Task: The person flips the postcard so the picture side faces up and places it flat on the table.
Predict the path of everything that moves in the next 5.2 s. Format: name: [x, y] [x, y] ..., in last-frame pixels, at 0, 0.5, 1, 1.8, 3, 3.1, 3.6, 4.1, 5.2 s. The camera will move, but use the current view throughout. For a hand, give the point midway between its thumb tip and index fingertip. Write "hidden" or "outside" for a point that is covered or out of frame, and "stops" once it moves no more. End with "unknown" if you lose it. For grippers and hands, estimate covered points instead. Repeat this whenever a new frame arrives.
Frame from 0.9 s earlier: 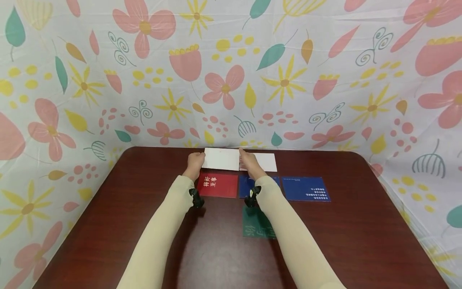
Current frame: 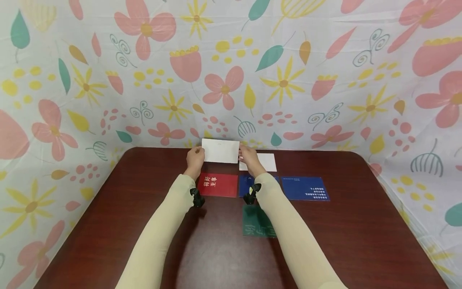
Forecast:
blue postcard with white back: [220, 151] [218, 149] [220, 150] [220, 156] [221, 163] stops
left hand: [210, 148] [207, 148] [209, 150] [211, 158] [213, 164] [213, 164] [217, 158] [241, 154] [247, 160]
right hand: [248, 145] [247, 144] [245, 149] [244, 158] [244, 165] [244, 165] [252, 160] [271, 155] [283, 165]

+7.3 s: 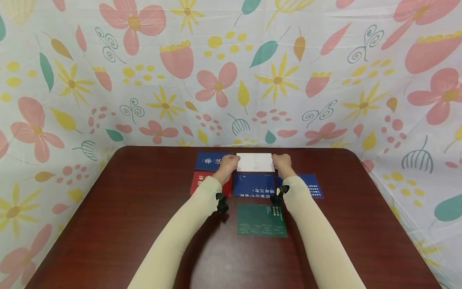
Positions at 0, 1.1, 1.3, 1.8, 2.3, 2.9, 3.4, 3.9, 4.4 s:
red postcard with white back: [255, 162] [254, 158] [253, 157] [252, 152] [253, 150] [253, 151] [253, 153] [253, 156] [253, 161]
left hand: [246, 158] [243, 155] [242, 155] [242, 152] [242, 146] [242, 150] [243, 154] [244, 159] [245, 164]
right hand: [282, 158] [283, 155] [282, 153] [280, 148] [284, 145] [283, 147] [280, 150] [278, 156] [277, 160]

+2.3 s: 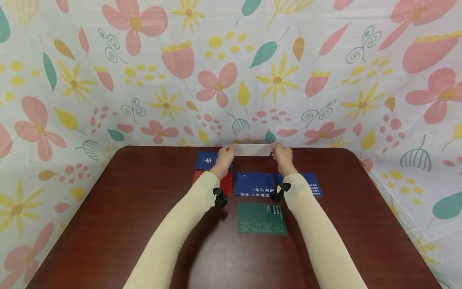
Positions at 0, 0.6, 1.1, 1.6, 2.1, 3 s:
red postcard with white back: [253, 149] [253, 151] [253, 153] [253, 156] [253, 161] hidden
left hand: [242, 146] [242, 149] [244, 154] [244, 159] [246, 163] unknown
right hand: [284, 145] [282, 146] [280, 149] [278, 155] [277, 160] unknown

